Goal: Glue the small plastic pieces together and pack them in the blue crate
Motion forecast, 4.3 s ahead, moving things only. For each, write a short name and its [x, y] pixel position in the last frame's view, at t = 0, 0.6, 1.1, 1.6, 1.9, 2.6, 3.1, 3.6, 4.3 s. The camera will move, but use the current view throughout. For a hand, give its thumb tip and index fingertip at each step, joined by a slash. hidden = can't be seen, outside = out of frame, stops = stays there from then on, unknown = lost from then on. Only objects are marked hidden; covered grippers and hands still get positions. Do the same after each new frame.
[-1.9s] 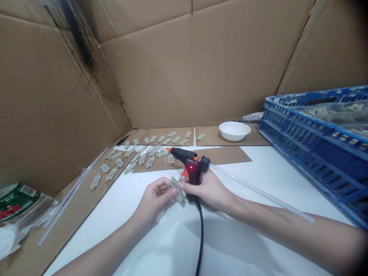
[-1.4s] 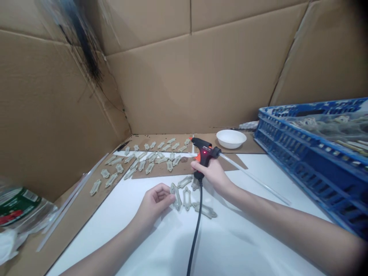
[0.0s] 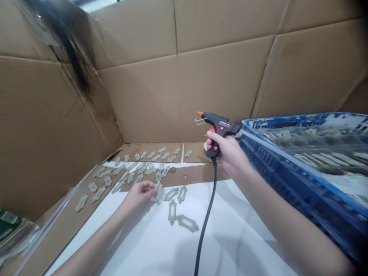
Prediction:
black and orange hot glue gun: [220, 126] [238, 114] [225, 121] [203, 135] [198, 151] [183, 173] [183, 175] [182, 175] [182, 171]
small grey plastic frame piece: [159, 193] [183, 159] stops
small grey plastic frame piece: [171, 194] [171, 194] [173, 193] [153, 163] [150, 151] [153, 155] stops
left hand: [161, 188]/[157, 191] [183, 154]/[181, 157] [172, 195]/[169, 197] [158, 166]/[156, 169] [152, 152]/[151, 143] [155, 160]/[154, 151] stops
right hand: [207, 132]/[210, 134] [222, 120]/[222, 124] [211, 129]/[212, 131] [193, 147]/[197, 150] [191, 160]/[193, 157] [189, 168]/[187, 170] [188, 165]/[191, 172] [187, 165]/[192, 173] [187, 169]/[190, 172]

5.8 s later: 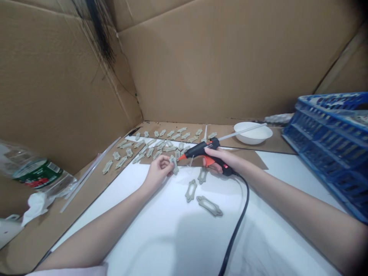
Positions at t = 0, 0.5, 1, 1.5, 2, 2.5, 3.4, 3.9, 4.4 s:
black and orange hot glue gun: [204, 150] [201, 157] [199, 157] [198, 158] [198, 158] [197, 158] [198, 158] [199, 156] [203, 154]
left hand: [175, 164]/[171, 162] [176, 166]/[171, 165] [178, 167]/[171, 168] [178, 168]/[170, 169] [178, 168]/[171, 169] [178, 168]/[171, 169] [177, 168]/[170, 168] [171, 161]/[165, 163] [170, 159]/[164, 160]
right hand: [205, 150]/[205, 166] [201, 158]/[204, 172] [199, 161]/[204, 172] [198, 162]/[208, 171] [197, 163]/[211, 173] [197, 163]/[212, 172] [196, 163]/[206, 170] [198, 159]/[207, 169] [203, 155]/[205, 168]

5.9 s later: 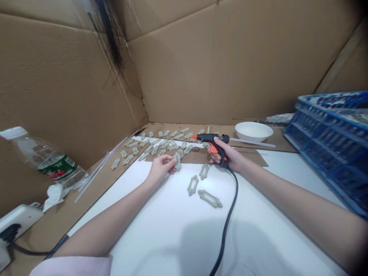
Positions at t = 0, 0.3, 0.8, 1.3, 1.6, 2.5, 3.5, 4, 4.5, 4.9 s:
black and orange hot glue gun: [213, 141] [217, 139] [216, 140] [215, 140] [215, 140] [209, 148] [200, 167] stops
small grey plastic frame piece: [178, 161] [175, 164] [170, 157] [170, 155] stops
small grey plastic frame piece: [193, 185] [193, 185] [193, 185] [193, 185] [192, 179] [173, 160] [177, 164] stops
left hand: [179, 160]/[176, 162] [175, 161]/[174, 164] [168, 158]/[166, 155] [177, 161]/[176, 164] [192, 184]/[201, 178] [175, 161]/[172, 161] [179, 166]/[177, 156] stops
right hand: [215, 137]/[215, 153] [218, 136]/[217, 150] [217, 137]/[216, 151] [216, 138]/[214, 152] [216, 138]/[211, 150] [205, 152]/[207, 161] [200, 173]/[207, 170] stops

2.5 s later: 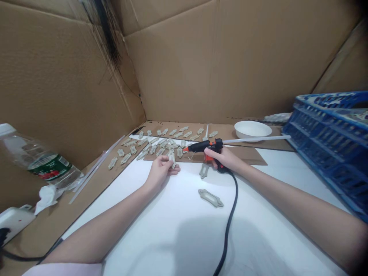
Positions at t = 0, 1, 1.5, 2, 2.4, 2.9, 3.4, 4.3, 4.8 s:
black and orange hot glue gun: [209, 147] [200, 166] [199, 166] [198, 166] [198, 167] [199, 164] [202, 151] [202, 153] [201, 154]
small grey plastic frame piece: [172, 159] [177, 164] [178, 164] [177, 164] [178, 164] [177, 163] [161, 151] [176, 160] [175, 161]
left hand: [175, 160]/[171, 160] [179, 165]/[177, 155] [179, 165]/[177, 156] [179, 166]/[178, 156] [179, 165]/[178, 156] [179, 164]/[176, 155] [162, 150]/[161, 156] [177, 159]/[172, 168] [177, 160]/[172, 167]
right hand: [205, 151]/[207, 160] [200, 172]/[207, 169] [200, 173]/[206, 169] [200, 173]/[207, 169] [200, 174]/[207, 170] [199, 171]/[206, 167] [203, 148]/[202, 165] [204, 149]/[205, 167] [201, 151]/[205, 168]

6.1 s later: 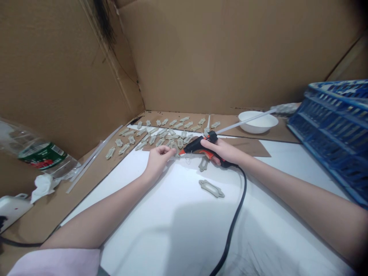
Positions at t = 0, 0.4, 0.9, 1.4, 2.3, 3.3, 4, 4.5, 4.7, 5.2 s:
black and orange hot glue gun: [201, 143] [202, 143] [215, 133] [215, 132] [213, 134] [217, 130] [214, 137] [203, 158] stops
small grey plastic frame piece: [175, 151] [174, 148] [174, 148] [176, 150] [104, 147] [109, 145] stops
small grey plastic frame piece: [204, 163] [204, 163] [204, 163] [204, 163] [204, 163] [196, 159] [174, 146] [175, 149] stops
left hand: [177, 150]/[173, 157] [173, 148]/[171, 154] [173, 148]/[171, 154] [175, 147]/[173, 151] [107, 143]/[104, 145] [197, 172]/[199, 167] [179, 149]/[176, 149] [178, 151]/[177, 151] [178, 152]/[177, 151] [177, 156]/[178, 152]
right hand: [202, 142]/[214, 159] [203, 140]/[206, 158] [219, 127]/[206, 145] [224, 124]/[209, 143] [218, 128]/[206, 146] [226, 122]/[209, 140] [213, 139]/[215, 149] [202, 167]/[207, 161] stops

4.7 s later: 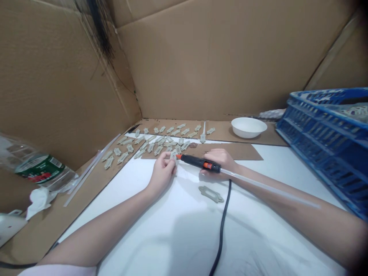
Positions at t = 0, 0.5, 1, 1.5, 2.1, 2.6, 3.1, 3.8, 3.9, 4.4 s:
black and orange hot glue gun: [201, 163] [201, 164] [200, 165] [199, 165] [199, 164] [203, 149] [201, 151] [199, 152] stops
small grey plastic frame piece: [174, 156] [174, 158] [175, 158] [174, 158] [174, 157] [161, 151] [170, 158] [174, 160] stops
left hand: [177, 160]/[175, 159] [176, 163]/[176, 160] [175, 166]/[176, 160] [175, 165]/[175, 160] [175, 165]/[175, 159] [162, 152]/[160, 153] [172, 156]/[170, 157] [177, 160]/[175, 162] stops
right hand: [200, 173]/[205, 167] [200, 172]/[206, 167] [199, 172]/[208, 167] [198, 171]/[208, 167] [198, 170]/[207, 167] [203, 145]/[202, 162] [201, 149]/[207, 166] [198, 152]/[205, 167] stops

